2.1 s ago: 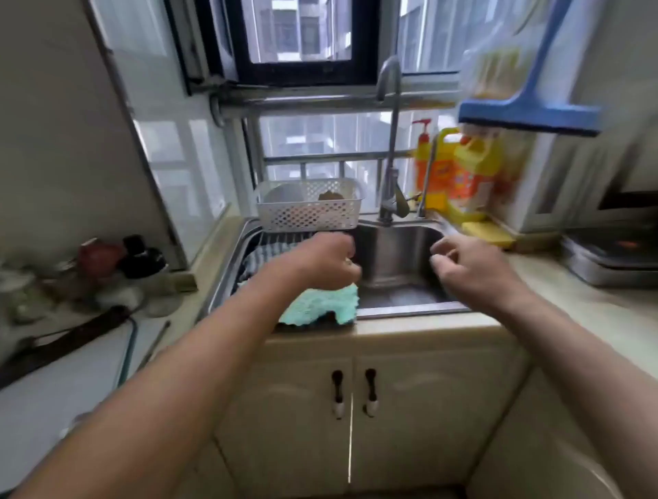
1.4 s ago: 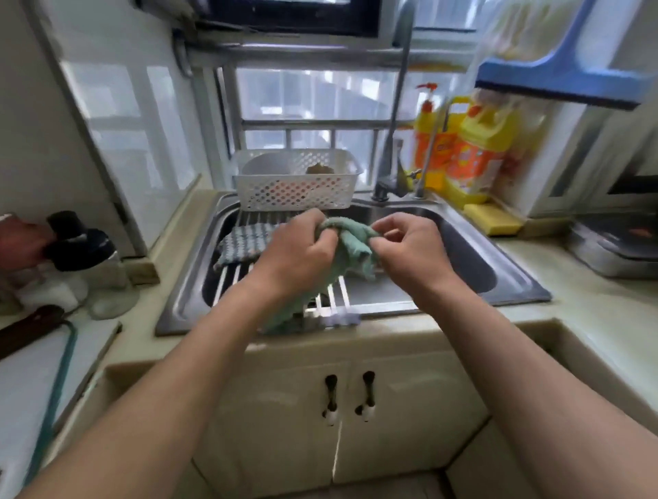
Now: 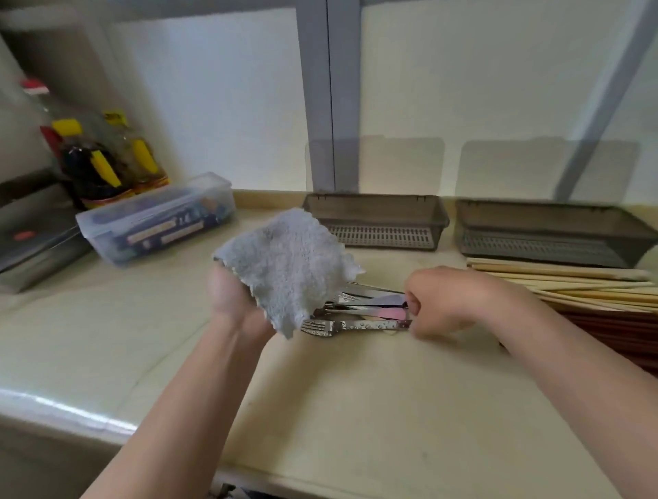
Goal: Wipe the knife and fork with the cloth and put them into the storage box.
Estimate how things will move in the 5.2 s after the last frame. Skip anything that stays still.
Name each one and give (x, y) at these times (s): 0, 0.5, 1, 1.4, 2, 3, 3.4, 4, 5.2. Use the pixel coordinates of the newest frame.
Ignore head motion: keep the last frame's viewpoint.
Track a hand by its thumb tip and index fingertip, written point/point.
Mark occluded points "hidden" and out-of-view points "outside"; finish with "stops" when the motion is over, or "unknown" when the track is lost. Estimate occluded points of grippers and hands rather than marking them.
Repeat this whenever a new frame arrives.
grey and green cloth: (290, 265) (333, 241) (357, 240) (352, 237) (339, 230) (378, 263) (368, 260) (323, 236) (310, 231)
all-steel fork: (358, 325) (359, 324) (383, 274) (363, 274) (361, 279) (401, 215) (396, 214) (423, 155) hidden
left hand: (267, 238)/(290, 230) (306, 210)/(336, 214) (352, 212)/(378, 224) (358, 219)/(368, 225) (347, 207)/(343, 228) (395, 245)/(403, 255) (386, 248)/(387, 259) (335, 210)/(340, 228) (290, 206)/(302, 216)
right hand: (418, 324)/(418, 319) (419, 301)/(421, 296) (384, 205)/(385, 201) (384, 198)/(373, 195) (366, 289)/(374, 313) (377, 166)/(396, 195) (398, 165)/(415, 187) (453, 112)/(452, 132) (370, 310)/(380, 300)

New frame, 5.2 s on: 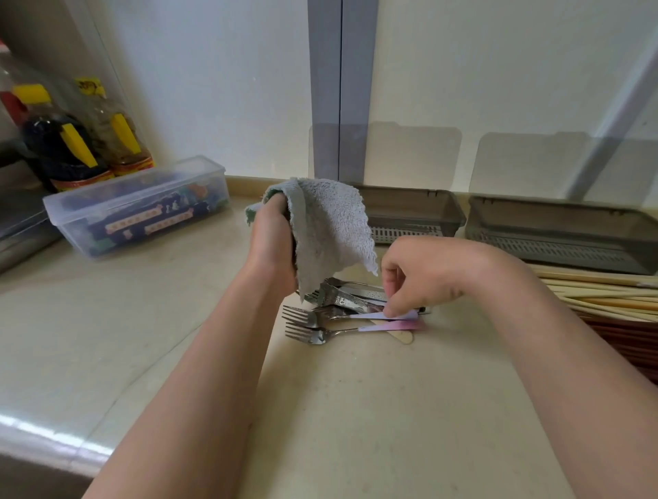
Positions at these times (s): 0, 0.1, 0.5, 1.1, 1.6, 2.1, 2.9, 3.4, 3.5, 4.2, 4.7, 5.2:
grey and green cloth: (324, 228) (325, 230) (331, 234) (335, 232) (345, 239) (329, 232) (336, 227) (363, 262) (362, 259) (348, 249) (320, 236) (309, 226)
lavender-handled fork: (352, 316) (352, 316) (352, 316) (356, 314) (371, 260) (351, 276) (327, 174) (402, 205) (399, 208) (393, 191) (401, 182) hidden
left hand: (296, 197)/(313, 210) (298, 198)/(313, 209) (309, 202)/(327, 210) (310, 202)/(330, 215) (337, 204)/(358, 212) (315, 200)/(328, 199) (337, 210)/(348, 206) (370, 247)/(381, 259) (370, 245)/(376, 260) (353, 236)/(367, 238) (309, 204)/(313, 212) (285, 197)/(300, 198)
right hand: (385, 319)/(395, 307) (395, 336)/(411, 317) (411, 321)/(418, 314) (401, 316)/(402, 309) (362, 218)/(375, 204) (358, 267)/(381, 278) (357, 267)/(361, 280) (402, 189)/(404, 202) (410, 180)/(412, 192) (439, 149)/(435, 159) (442, 164)/(440, 163) (426, 202)/(418, 198)

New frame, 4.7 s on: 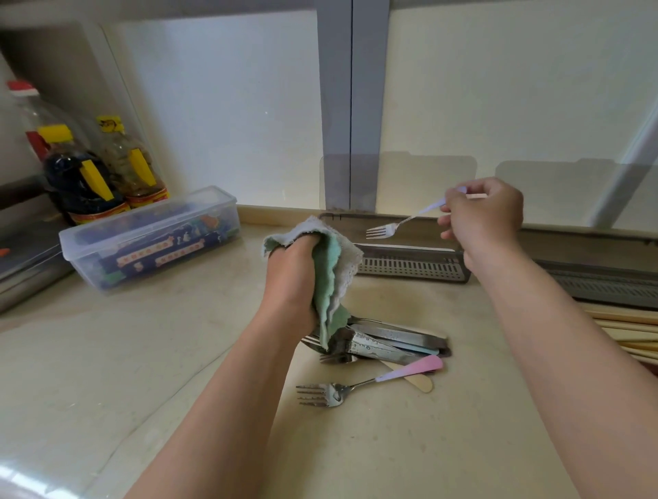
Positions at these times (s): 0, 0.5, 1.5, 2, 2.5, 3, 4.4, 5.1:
grey and green cloth: (329, 270) (317, 261) (331, 266) (364, 285) (331, 271) (324, 261) (366, 280) (326, 259)
pink-handled fork: (370, 381) (370, 381) (367, 363) (360, 306) (352, 321) (353, 312) (395, 248) (407, 236)
left hand: (318, 237)/(322, 245) (293, 231)/(308, 233) (314, 237)/(332, 240) (361, 245)/(378, 254) (332, 240)/(340, 247) (317, 228)/(329, 233) (368, 284)/(378, 293) (327, 239)/(333, 256)
right hand: (455, 194)/(454, 193) (439, 232)/(432, 228) (423, 355)/(428, 342) (361, 256)/(382, 234) (362, 279)/(388, 287) (362, 326)/(375, 336) (432, 207)/(431, 210) (461, 225)/(465, 221)

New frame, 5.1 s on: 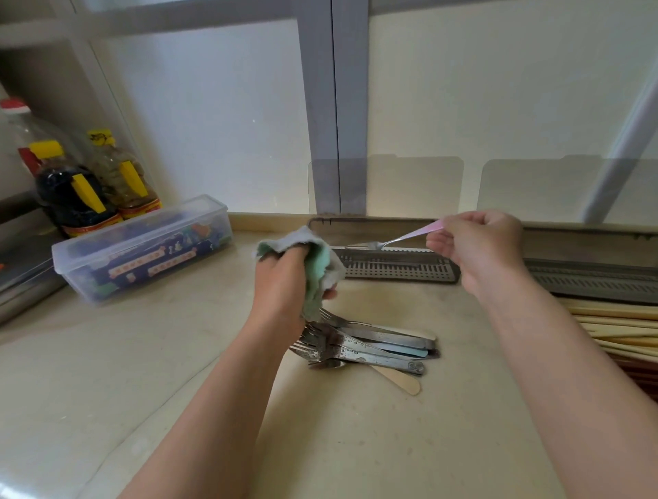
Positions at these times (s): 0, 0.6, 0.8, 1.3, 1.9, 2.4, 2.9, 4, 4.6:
grey and green cloth: (314, 265) (305, 255) (315, 258) (316, 261) (325, 258) (329, 268) (318, 264) (323, 267) (358, 291)
steel table knife: (386, 335) (386, 335) (386, 335) (369, 325) (386, 285) (367, 342) (348, 325) (338, 321) (349, 233)
left hand: (314, 245)/(319, 262) (282, 236)/(302, 218) (292, 239)/(309, 228) (298, 239)/(317, 234) (311, 234)/(334, 228) (329, 247)/(339, 245) (312, 237)/(314, 235) (315, 238)/(325, 240) (355, 265)/(365, 275)
right hand: (449, 226)/(453, 222) (417, 261)/(410, 259) (398, 340)/(403, 327) (405, 328)/(407, 326) (390, 212)/(401, 194) (352, 267)/(353, 257) (353, 307)/(364, 310) (351, 304)/(349, 313) (380, 217)/(378, 237)

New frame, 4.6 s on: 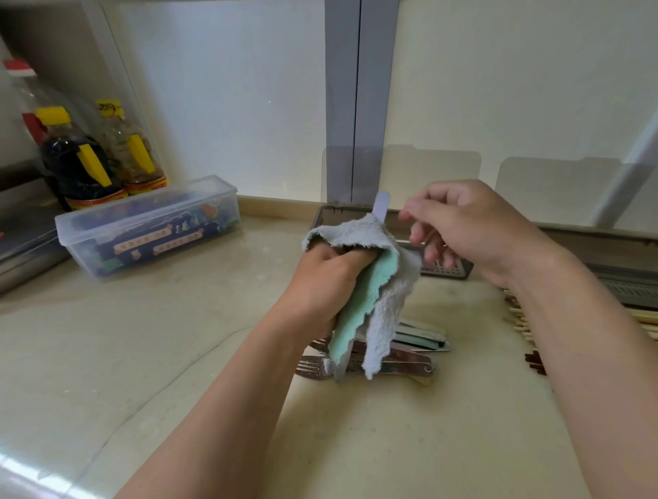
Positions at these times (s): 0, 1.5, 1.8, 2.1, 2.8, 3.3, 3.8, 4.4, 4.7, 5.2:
grey and green cloth: (375, 280) (346, 265) (331, 247) (320, 247) (329, 248) (333, 248) (334, 248) (348, 250) (344, 250) (337, 248)
steel table knife: (376, 218) (416, 212) (418, 232) hidden hidden hidden hidden hidden hidden hidden
cream-handled fork: (390, 317) (390, 317) (390, 317) (390, 317) (381, 316) (384, 315) (435, 240) (424, 258) (383, 287) (364, 276)
left hand: (374, 253)/(384, 263) (336, 227)/(343, 230) (303, 214)/(322, 215) (289, 212)/(315, 213) (303, 216)/(329, 219) (309, 219)/(333, 220) (306, 217)/(330, 214) (332, 222)/(350, 222) (354, 227)/(366, 236) (337, 225)/(350, 230)
right hand: (403, 206)/(400, 226) (468, 215)/(477, 211) (446, 236)/(463, 229) (458, 244)/(444, 236) (397, 317)/(400, 321) (393, 312)/(401, 322) (458, 236)/(442, 226) (391, 213)/(400, 203) (354, 249)/(358, 254) (361, 287)/(372, 290)

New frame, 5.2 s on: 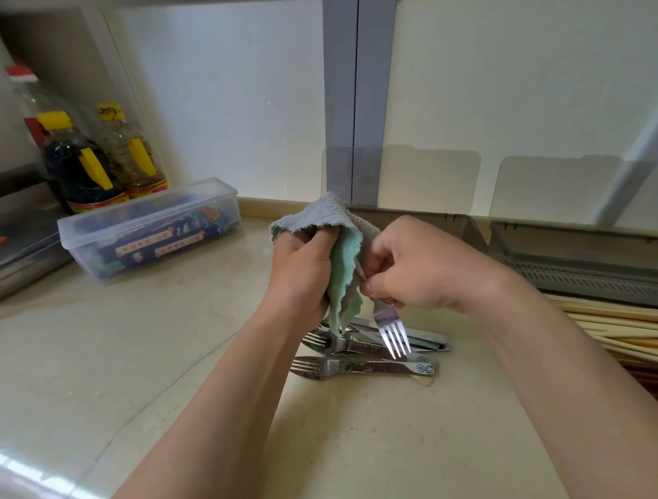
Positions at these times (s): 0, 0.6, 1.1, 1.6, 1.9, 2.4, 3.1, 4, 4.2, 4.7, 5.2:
grey and green cloth: (337, 249) (344, 251) (371, 276) (369, 280) (357, 287) (328, 267) (318, 255) (328, 259) (329, 257) (338, 258) (325, 249)
cream-handled fork: (363, 276) (362, 272) (371, 291) (401, 240) (404, 229) (407, 204) hidden hidden hidden hidden hidden
steel table knife: (394, 328) (394, 328) (394, 328) (394, 328) (394, 328) (394, 328) (394, 328) (381, 321) (388, 293) (396, 283) (365, 294)
left hand: (337, 225)/(349, 230) (354, 235)/(365, 242) (387, 260)/(384, 272) (382, 270)/(382, 285) (380, 259)/(376, 283) (330, 237)/(344, 253) (305, 220)/(316, 225) (315, 223)/(329, 227) (318, 225)/(332, 230) (335, 233)/(344, 242) (320, 221)/(332, 224)
right hand: (361, 287)/(372, 290) (370, 275)/(358, 277) (379, 218)/(385, 232) (435, 185)/(436, 195) (455, 175)/(454, 185) (458, 193)/(461, 196) (445, 243)/(425, 240) (403, 319)/(400, 319) (407, 277)/(398, 273) (370, 227)/(380, 215) (355, 279)/(364, 273)

